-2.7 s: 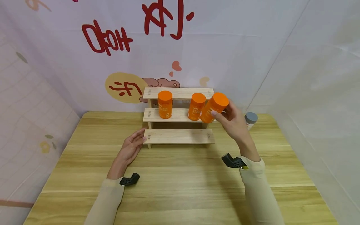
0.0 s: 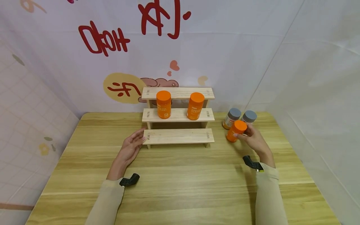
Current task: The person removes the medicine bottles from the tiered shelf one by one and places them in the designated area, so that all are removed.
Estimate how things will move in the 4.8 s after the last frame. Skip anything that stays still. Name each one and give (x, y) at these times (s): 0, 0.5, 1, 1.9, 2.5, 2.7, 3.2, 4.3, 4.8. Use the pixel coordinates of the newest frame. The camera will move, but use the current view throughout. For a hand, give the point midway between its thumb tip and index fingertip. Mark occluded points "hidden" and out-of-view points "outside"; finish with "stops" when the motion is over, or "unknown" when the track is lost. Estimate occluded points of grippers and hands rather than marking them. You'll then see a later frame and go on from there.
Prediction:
orange medicine bottle: (195, 106) (195, 106) (195, 106) (195, 106) (195, 106) (195, 106) (195, 106) (200, 109) (209, 113)
right hand: (237, 129) (242, 125) (240, 118) (223, 114) (207, 109) (203, 107) (195, 105) (198, 108) (207, 112)

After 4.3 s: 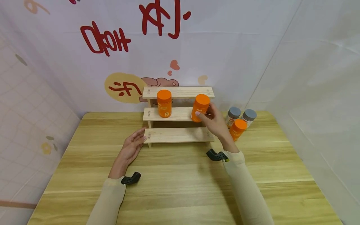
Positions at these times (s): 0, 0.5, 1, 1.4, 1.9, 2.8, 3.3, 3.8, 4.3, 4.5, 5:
orange medicine bottle: (200, 108) (209, 111) (221, 111) (232, 112) (244, 114) (259, 118) (262, 123) (258, 127) (255, 132) stops
right hand: (198, 107) (207, 111) (220, 111) (231, 110) (243, 111) (260, 117) (263, 122) (257, 127) (255, 130) (255, 130) (260, 125)

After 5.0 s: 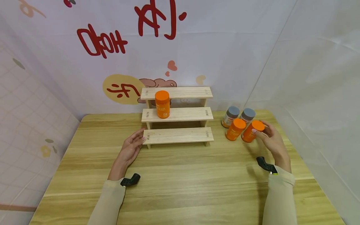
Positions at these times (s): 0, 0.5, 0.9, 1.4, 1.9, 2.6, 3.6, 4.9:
orange medicine bottle: (163, 104) (163, 104) (163, 104) (163, 104) (163, 104) (163, 104) (163, 105) (174, 108)
right hand: (259, 124) (257, 115) (241, 115) (219, 119) (204, 118) (183, 111) (163, 104) (171, 107)

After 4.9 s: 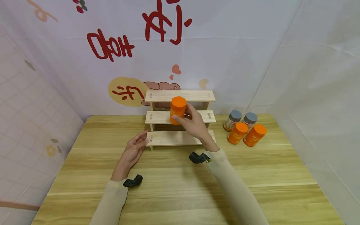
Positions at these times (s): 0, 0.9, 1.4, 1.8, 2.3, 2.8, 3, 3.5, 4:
orange medicine bottle: (178, 111) (198, 118) (211, 121) (222, 124) (235, 132) (244, 141) (244, 143) (245, 147) (244, 149)
right hand: (175, 109) (197, 119) (210, 121) (222, 125) (234, 133) (244, 141) (243, 143) (245, 147) (245, 150)

